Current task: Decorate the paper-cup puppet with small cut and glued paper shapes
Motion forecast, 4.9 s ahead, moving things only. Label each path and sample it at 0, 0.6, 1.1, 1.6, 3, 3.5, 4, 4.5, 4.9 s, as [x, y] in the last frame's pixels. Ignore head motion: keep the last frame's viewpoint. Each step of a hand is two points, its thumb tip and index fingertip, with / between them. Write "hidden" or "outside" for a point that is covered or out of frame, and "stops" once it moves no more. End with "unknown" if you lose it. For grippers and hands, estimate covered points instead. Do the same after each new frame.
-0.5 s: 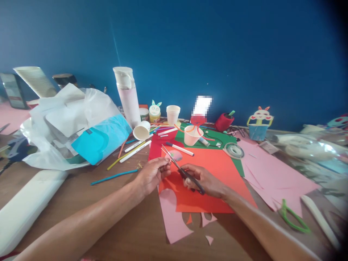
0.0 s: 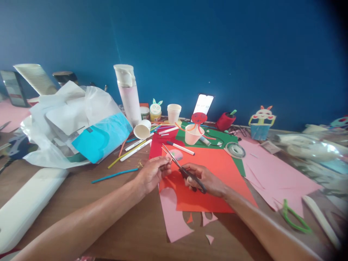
black-handled scissors: [182, 169] [181, 169] [182, 169] [182, 170] [186, 172] [187, 173] [187, 173] [187, 173] [195, 178]
rounded pink paper piece: [176, 155] [176, 156] [176, 157] [175, 159] [177, 164] [177, 165] [176, 165] [176, 165] [174, 163]
left hand: [170, 159]/[170, 160] [170, 161]/[170, 160] [170, 161]/[170, 161] [170, 161]/[170, 161] [173, 164]/[172, 166] stops
right hand: [185, 179]/[182, 174] [185, 180]/[182, 174] [186, 180]/[182, 174] [187, 182]/[182, 175] [191, 184]/[186, 177] [193, 184]/[188, 178] [194, 185]/[188, 178] [194, 185]/[188, 179] [201, 191]/[192, 180]

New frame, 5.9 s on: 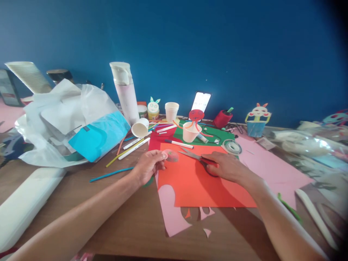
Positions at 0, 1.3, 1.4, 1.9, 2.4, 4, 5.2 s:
black-handled scissors: [198, 157] [195, 158] [195, 158] [195, 158] [195, 158] [197, 161] [190, 169]
rounded pink paper piece: [171, 156] [181, 166] [181, 166] [182, 166] [183, 165] [170, 158] [168, 158]
left hand: [167, 155]/[166, 159] [179, 168]/[175, 172] [178, 169]/[175, 173] [182, 171]/[180, 171] [182, 167]/[178, 172] [167, 155]/[165, 158] [164, 154]/[160, 160]
right hand: [210, 164]/[202, 155] [182, 169]/[181, 175] [181, 170]/[184, 177] [183, 167]/[188, 174] [184, 167]/[183, 171] [206, 170]/[203, 165] [204, 181]/[191, 178]

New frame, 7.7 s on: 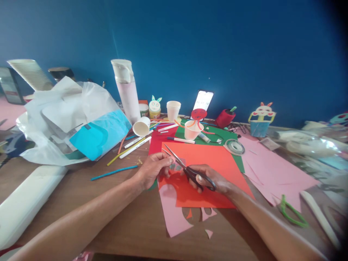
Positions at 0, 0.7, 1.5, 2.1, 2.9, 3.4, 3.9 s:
right hand: [196, 178]/[183, 175] [195, 181]/[183, 176] [192, 183]/[183, 176] [191, 180]/[182, 174] [189, 183]/[180, 175] [191, 183]/[181, 176] [192, 183]/[181, 175]

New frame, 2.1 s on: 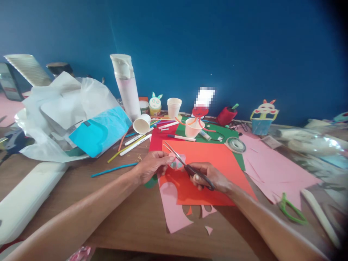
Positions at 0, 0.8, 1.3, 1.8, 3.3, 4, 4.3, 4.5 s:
black-handled scissors: [186, 166] [184, 167] [184, 167] [185, 168] [187, 173] stops
rounded pink paper piece: [177, 161] [174, 162] [173, 163] [173, 164] [169, 171] [168, 174] stops
left hand: [174, 158]/[172, 162] [172, 159]/[169, 160] [171, 160]/[169, 161] [172, 160]/[169, 161] [170, 167]/[171, 166] [171, 170]/[172, 169] stops
right hand: [192, 177]/[182, 171] [190, 180]/[181, 172] [191, 180]/[181, 173] [193, 181]/[181, 173] [195, 186]/[184, 179] [195, 188]/[185, 181] stops

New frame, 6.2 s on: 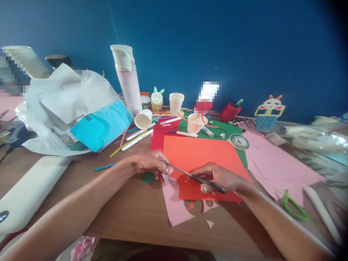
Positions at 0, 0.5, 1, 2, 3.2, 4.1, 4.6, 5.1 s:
black-handled scissors: [191, 175] [197, 164] [196, 149] stops
rounded pink paper piece: [166, 175] [169, 173] [172, 150] [178, 155] [176, 160] [175, 147] [158, 139] [159, 139]
small pink paper circle: hidden hidden hidden hidden [186, 163] [197, 150] [189, 160] [185, 158]
left hand: [168, 173]/[170, 174] [170, 172]/[170, 171] [172, 152]/[167, 154] [185, 159]/[177, 164] [178, 157]/[178, 160] [171, 149]/[169, 150] [154, 140]/[156, 130] [181, 156]/[184, 156]
right hand: [201, 190]/[189, 181] [201, 176]/[192, 168] [204, 157]/[200, 149] [190, 159]/[186, 159] [190, 160]/[190, 166] [200, 151]/[198, 155] [193, 159]/[191, 161] [192, 159]/[188, 161]

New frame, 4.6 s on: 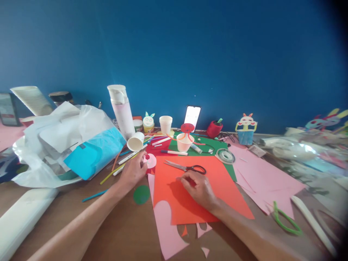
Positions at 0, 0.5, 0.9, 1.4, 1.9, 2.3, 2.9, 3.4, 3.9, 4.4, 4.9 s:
small pink paper circle: [179, 180] [176, 179] [175, 178] [175, 179] [175, 179] [175, 179] [174, 179] [170, 176] [175, 180] stops
left hand: [146, 163]/[148, 152] [171, 177]/[174, 176] [174, 179]/[173, 185] [175, 179]/[171, 187] [175, 179]/[172, 185] [174, 179]/[172, 186] [174, 176]/[170, 184] [171, 176]/[171, 176] [174, 177]/[173, 184] [175, 179]/[174, 184] [172, 177]/[174, 192]
right hand: [183, 179]/[182, 181] [181, 179]/[179, 181] [180, 177]/[179, 181] [178, 178]/[179, 182] [178, 178]/[178, 183] [179, 177]/[178, 181] [182, 175]/[181, 178] [182, 176]/[179, 177] [183, 181]/[175, 178] [178, 179]/[178, 182] [181, 184]/[176, 182]

